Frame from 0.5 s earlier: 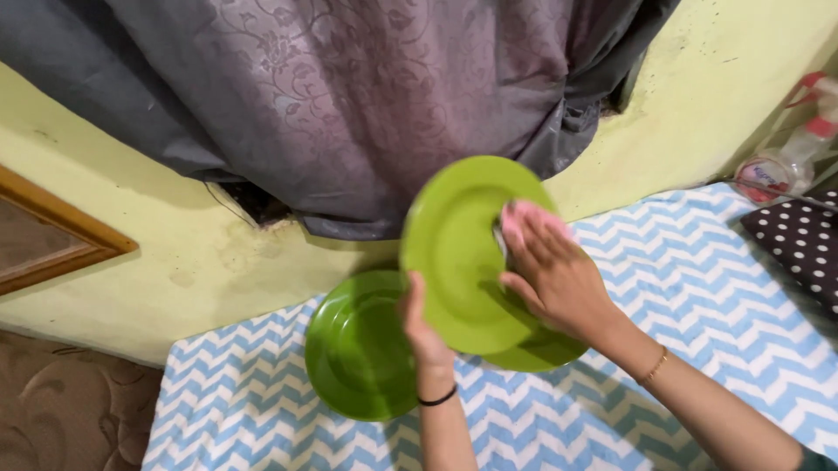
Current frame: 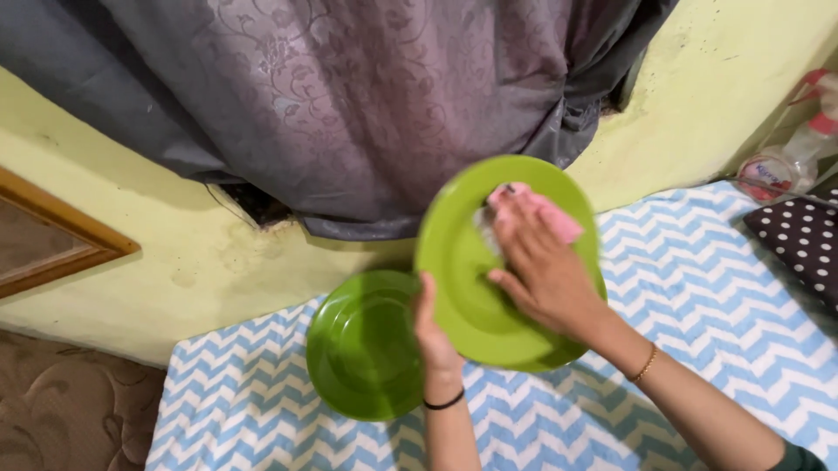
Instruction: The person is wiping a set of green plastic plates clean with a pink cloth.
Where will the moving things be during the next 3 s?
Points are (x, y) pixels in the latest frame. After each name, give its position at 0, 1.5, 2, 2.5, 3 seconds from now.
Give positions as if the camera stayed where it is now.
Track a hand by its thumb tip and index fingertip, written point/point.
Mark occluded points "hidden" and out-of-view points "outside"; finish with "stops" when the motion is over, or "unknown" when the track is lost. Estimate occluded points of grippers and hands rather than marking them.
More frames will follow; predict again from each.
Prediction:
green plastic plate: (507, 260) (463, 246) (512, 248) (469, 256) (487, 286)
pink cloth: (526, 217) (501, 297) (530, 255) (562, 209) (521, 240)
left hand: (415, 281)/(441, 259) (371, 287)/(401, 251) (379, 286)/(384, 259) (376, 286)/(407, 263) (388, 293)/(420, 283)
right hand: (490, 279)/(494, 213) (497, 338)/(466, 303) (602, 225)/(595, 219) (555, 231)/(575, 185) (484, 312)/(489, 246)

